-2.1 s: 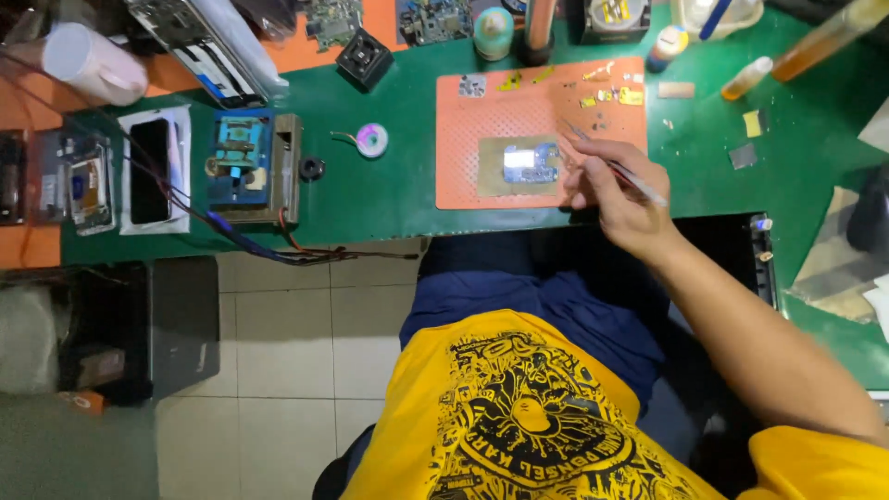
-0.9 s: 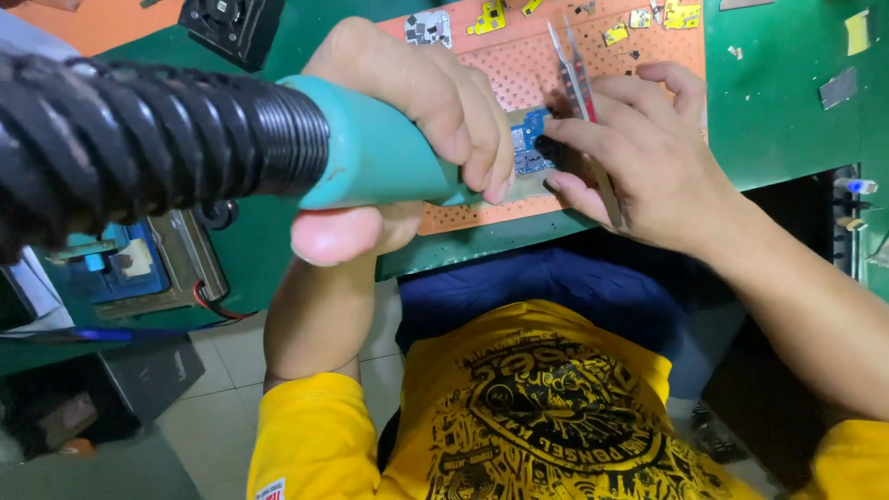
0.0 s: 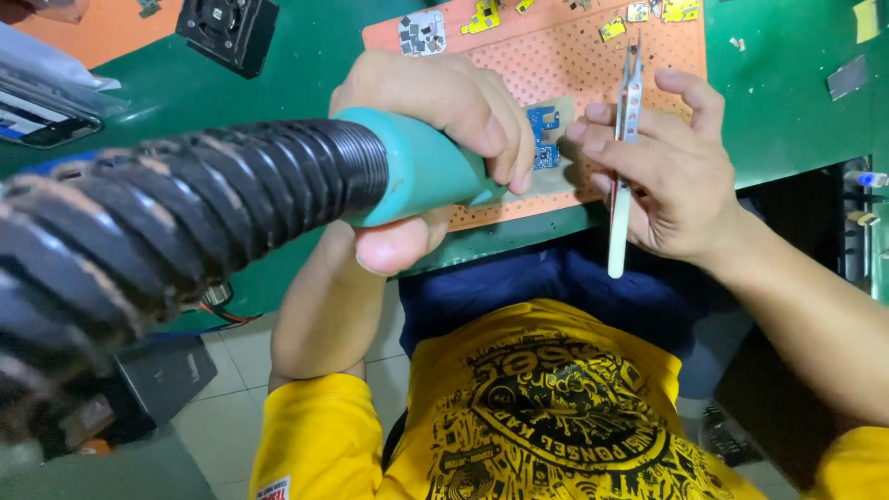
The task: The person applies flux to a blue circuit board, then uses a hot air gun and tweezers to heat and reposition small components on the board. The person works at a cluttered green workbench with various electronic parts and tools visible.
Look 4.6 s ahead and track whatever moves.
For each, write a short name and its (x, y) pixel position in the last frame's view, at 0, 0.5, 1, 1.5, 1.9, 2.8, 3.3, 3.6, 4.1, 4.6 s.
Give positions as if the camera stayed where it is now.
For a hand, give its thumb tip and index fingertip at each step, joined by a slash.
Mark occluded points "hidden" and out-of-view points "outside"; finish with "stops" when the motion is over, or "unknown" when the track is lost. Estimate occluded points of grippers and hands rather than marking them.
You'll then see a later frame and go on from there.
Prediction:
metal tweezers with red grip: (626, 153) (615, 138) (619, 141) (660, 179) (699, 152) (683, 158) (712, 163) (717, 146) (702, 149) (706, 150)
teal hot air gun with black hose: (417, 167) (319, 127) (371, 123) (394, 137) (389, 132) (437, 143) (413, 154) (457, 154) (497, 144) (573, 157)
left hand: (380, 270)/(492, 140) (297, 221)/(450, 141) (339, 217)/(474, 142) (333, 225)/(469, 132) (320, 213)/(463, 135) (414, 208)/(487, 129) (371, 156)/(372, 156) (377, 195)/(442, 130) (475, 235)/(530, 101) (565, 231)/(609, 113)
right hand: (592, 172)/(582, 147) (567, 159)/(585, 142) (567, 155)/(587, 137) (632, 182)/(625, 145) (677, 160)/(666, 116) (653, 162)/(651, 137) (691, 164)/(686, 138) (689, 148)/(675, 123) (666, 149)/(662, 123) (662, 154)/(654, 128)

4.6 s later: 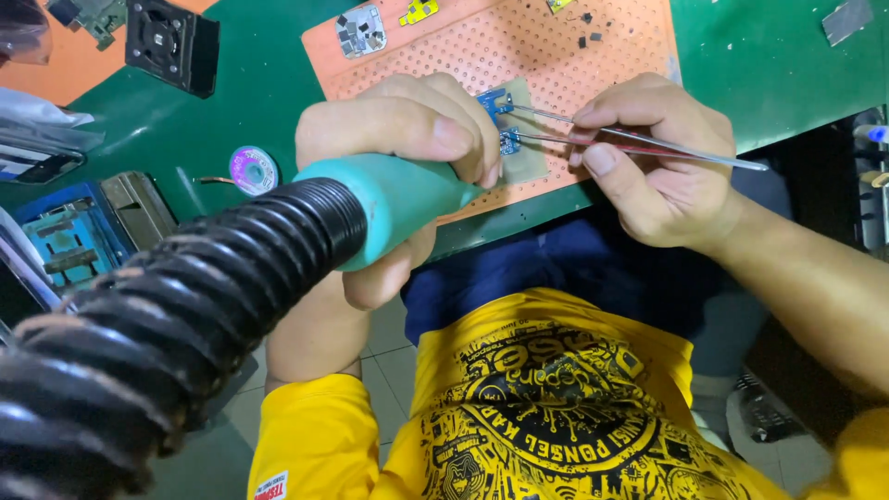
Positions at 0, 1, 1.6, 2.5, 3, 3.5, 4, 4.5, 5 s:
teal hot air gun with black hose: (400, 199) (376, 197) (387, 205) (374, 206) (383, 199) (371, 197) (364, 198) (390, 205) (385, 203)
left hand: (393, 278)/(443, 144) (376, 282)/(424, 133) (381, 297)/(433, 141) (370, 307)/(427, 152) (381, 297)/(434, 148) (357, 298)/(414, 151) (370, 296)/(405, 144) (382, 305)/(428, 152) (392, 306)/(430, 153)

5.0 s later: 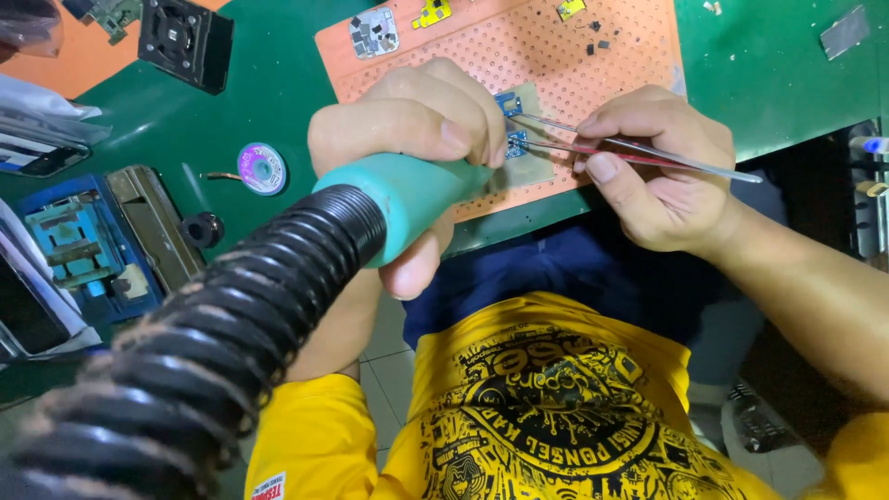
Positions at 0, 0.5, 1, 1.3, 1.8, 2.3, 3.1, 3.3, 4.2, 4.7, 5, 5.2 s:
teal hot air gun with black hose: (410, 194) (406, 200) (396, 193) (401, 189) (402, 192) (414, 183) (415, 191) (418, 188) (454, 183) (472, 187) (468, 187) (449, 187)
left hand: (414, 295)/(454, 148) (399, 294)/(451, 151) (397, 289)/(440, 142) (404, 284)/(441, 135) (394, 293)/(444, 149) (413, 285)/(463, 138) (411, 289)/(450, 136) (410, 283)/(454, 140) (456, 281)/(496, 137) (468, 279)/(508, 142) (464, 274)/(508, 143) (446, 278)/(486, 141)

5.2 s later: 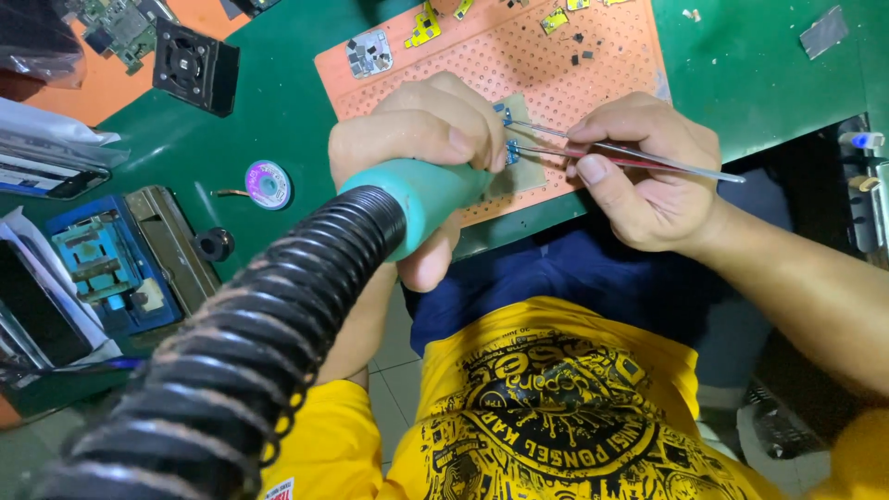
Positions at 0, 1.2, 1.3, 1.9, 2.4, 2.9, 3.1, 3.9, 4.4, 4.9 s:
teal hot air gun with black hose: (426, 196) (372, 185) (378, 185) (390, 190) (400, 190) (434, 190) (409, 195) (428, 193) (411, 179) (446, 173)
left hand: (426, 280)/(460, 153) (369, 276)/(411, 155) (370, 274)/(417, 156) (390, 267)/(422, 152) (403, 269)/(434, 151) (427, 271)/(459, 155) (408, 263)/(445, 161) (420, 267)/(456, 160) (414, 264)/(448, 145) (443, 259)/(470, 134)

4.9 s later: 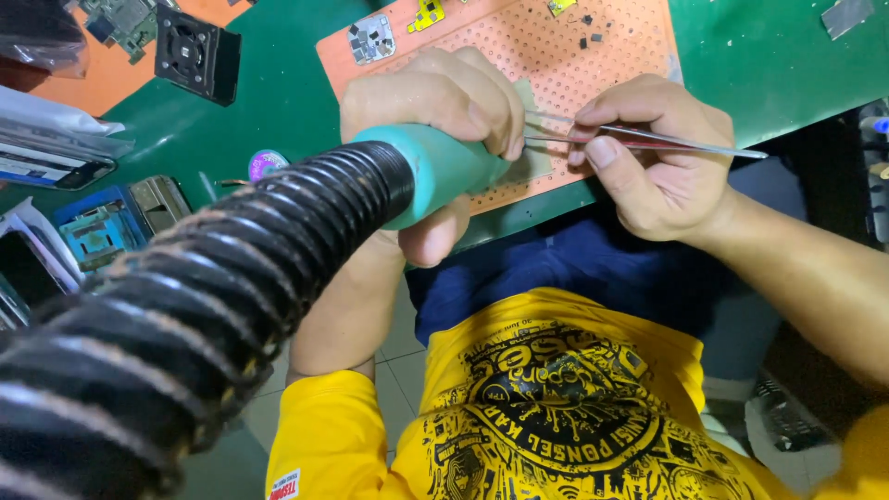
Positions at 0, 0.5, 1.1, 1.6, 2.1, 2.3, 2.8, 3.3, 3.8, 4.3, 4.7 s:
metal tweezers with red grip: (645, 139) (651, 120) (647, 123) (644, 124) (643, 126) stops
teal hot air gun with black hose: (439, 165) (448, 161) (448, 171) (436, 186) (435, 169) (426, 172) (444, 166) (454, 166) (461, 172) (439, 180) (441, 162)
left hand: (435, 255)/(465, 125) (448, 254)/(476, 127) (449, 259)/(480, 135) (432, 267)/(470, 150) (431, 258)/(459, 134) (434, 246)/(456, 136) (439, 250)/(466, 128) (452, 244)/(478, 131) (451, 261)/(486, 139) (439, 247)/(473, 144) (448, 243)/(469, 125)
right hand: (597, 139)/(589, 116) (623, 122)/(616, 94) (616, 124)/(610, 96) (613, 124)/(608, 96) (612, 126)/(606, 99) (610, 125)/(604, 97) (605, 128)/(600, 99) stops

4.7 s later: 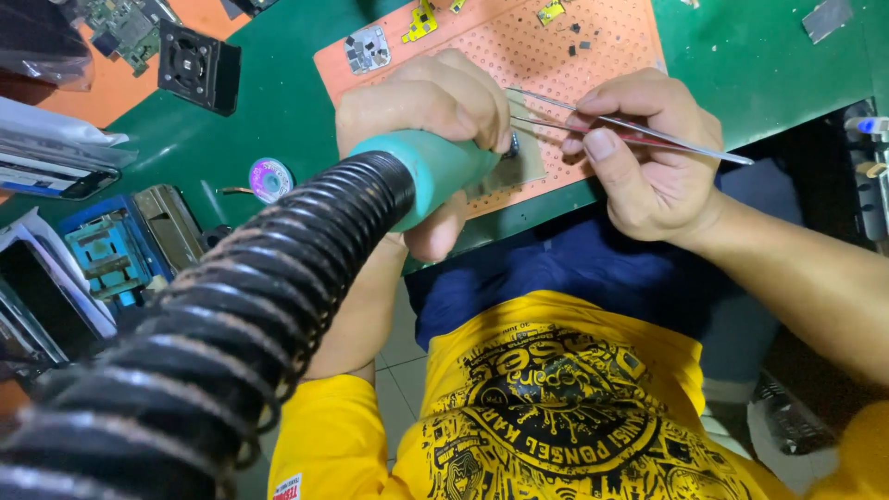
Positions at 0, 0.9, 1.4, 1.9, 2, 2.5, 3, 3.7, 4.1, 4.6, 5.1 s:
metal tweezers with red grip: (631, 132) (628, 133) (626, 135) (621, 142) stops
teal hot air gun with black hose: (438, 167) (422, 184) (380, 179) (364, 173) (378, 182) (369, 183) (387, 180) (403, 186) (401, 183) (417, 191) (420, 177)
left hand: (445, 245)/(464, 132) (423, 252)/(442, 147) (383, 265)/(421, 149) (361, 257)/(404, 148) (372, 262)/(410, 150) (361, 258)/(406, 154) (381, 257)/(417, 151) (395, 266)/(428, 153) (402, 264)/(433, 154) (419, 274)/(449, 164) (430, 259)/(453, 145)
right hand: (600, 132)/(590, 106) (596, 134)/(590, 107) (592, 139)/(587, 107) (582, 145)/(578, 120) stops

